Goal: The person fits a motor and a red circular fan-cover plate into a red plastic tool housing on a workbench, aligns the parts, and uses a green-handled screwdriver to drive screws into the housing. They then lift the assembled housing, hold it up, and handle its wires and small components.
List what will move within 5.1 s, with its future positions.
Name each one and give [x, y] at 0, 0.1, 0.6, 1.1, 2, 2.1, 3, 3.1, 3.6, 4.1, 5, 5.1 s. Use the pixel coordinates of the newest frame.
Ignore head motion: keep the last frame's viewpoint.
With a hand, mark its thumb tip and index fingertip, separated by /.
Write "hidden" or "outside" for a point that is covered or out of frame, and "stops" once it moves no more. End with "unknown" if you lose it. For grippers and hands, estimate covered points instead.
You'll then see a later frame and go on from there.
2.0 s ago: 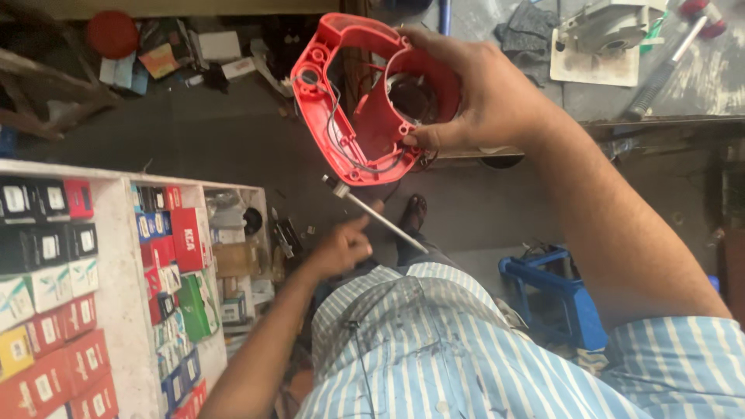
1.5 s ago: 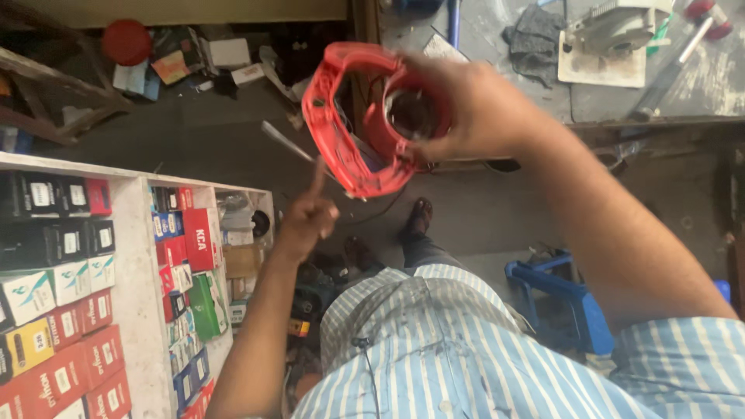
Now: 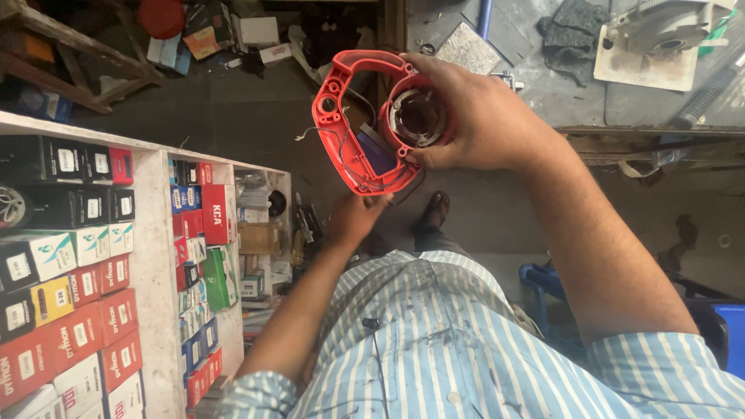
red plastic tool housing: [382, 121] [382, 121] [385, 129] [395, 149] [391, 141] [391, 143] [390, 151] [386, 150] [411, 163] [410, 155] [465, 153] [450, 153]
metal vise handle: hidden hidden [305, 139] [303, 133] [381, 217] [381, 217] [373, 213] [373, 214] [390, 216] [412, 263] [390, 217] [353, 218]
left hand: [391, 192]/[382, 190] [372, 158]/[363, 141] [280, 111]/[289, 94] [276, 99]/[274, 86] [367, 233]/[378, 213] [379, 234]/[381, 214] [391, 199]/[381, 184] [395, 200]/[386, 197] [400, 202]/[398, 191] [420, 283]/[416, 274] [386, 231]/[389, 228] [367, 231]/[370, 229]
right hand: [419, 161]/[408, 52] [417, 161]/[410, 52] [426, 162]/[406, 59] [404, 184]/[423, 61] [413, 155]/[413, 67] [414, 155]/[413, 66] [420, 164]/[408, 81] [415, 160]/[402, 81] [448, 169]/[392, 104] [426, 170]/[385, 104] [477, 178]/[455, 98] [455, 169]/[422, 98]

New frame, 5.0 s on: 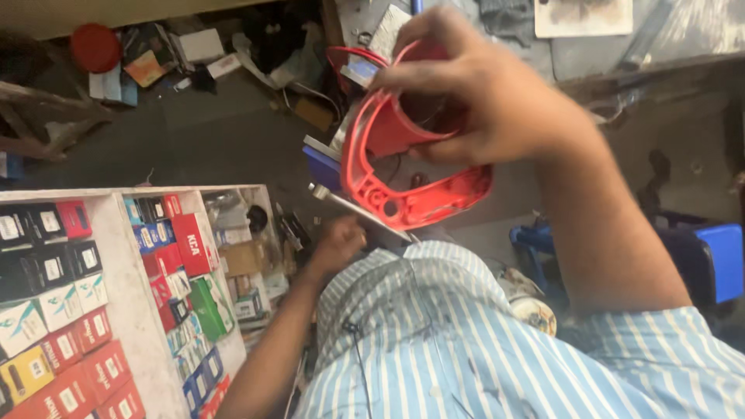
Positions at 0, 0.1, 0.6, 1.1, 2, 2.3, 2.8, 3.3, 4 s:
red plastic tool housing: [410, 142] [395, 144] [364, 161] [366, 162] [367, 158] stops
metal vise handle: [363, 214] [326, 223] [293, 191] [320, 196] [319, 210] [318, 218] hidden hidden hidden
left hand: [363, 229]/[365, 225] [343, 233]/[345, 231] [320, 217]/[329, 212] [299, 177]/[332, 180] [239, 166]/[288, 150] [277, 247]/[279, 194] [239, 143]/[279, 134] [260, 207]/[264, 178] [260, 131]/[286, 143]
right hand: [428, 164]/[386, 89] [406, 159]/[354, 94] [387, 173]/[329, 127] [376, 180]/[325, 124] [371, 178]/[323, 124] [383, 182]/[326, 128] [372, 187]/[323, 124] [375, 181]/[323, 124] [368, 185]/[319, 122]

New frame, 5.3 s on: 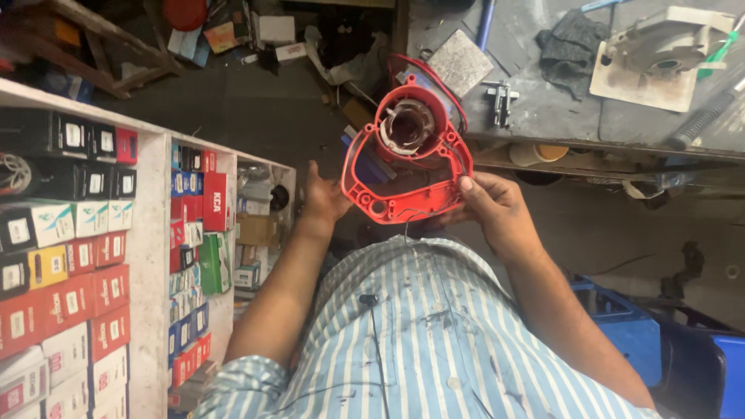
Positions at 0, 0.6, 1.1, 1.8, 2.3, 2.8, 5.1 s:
left hand: [299, 141]/[339, 153] [338, 154]/[349, 150] [348, 195]/[340, 171] [742, 246]/[743, 203] outside outside outside
right hand: [465, 181]/[443, 182] [476, 186]/[449, 186] [491, 198]/[449, 197] outside outside outside unknown

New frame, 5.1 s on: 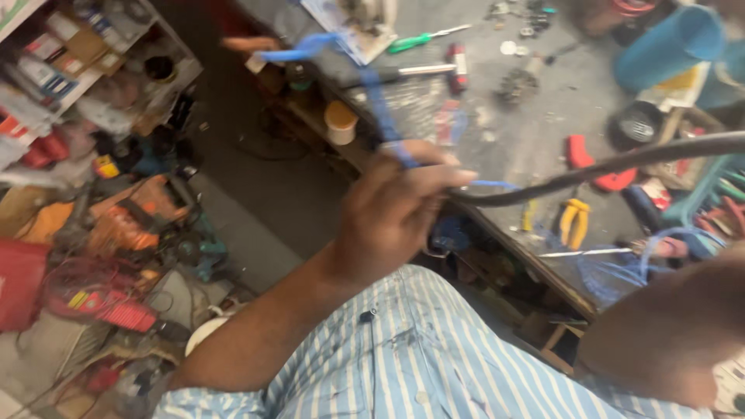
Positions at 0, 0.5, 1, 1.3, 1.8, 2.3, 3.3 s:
grey cable and blue wire bundle: [489, 196] [270, 175] [196, 94] [119, 42] [60, 16] outside outside
left hand: [447, 183]/[461, 173] [152, 155]/[143, 143] [112, 49]/[96, 38] [114, 45]/[110, 23] [63, 21]/[72, 9] outside/[74, 12] outside

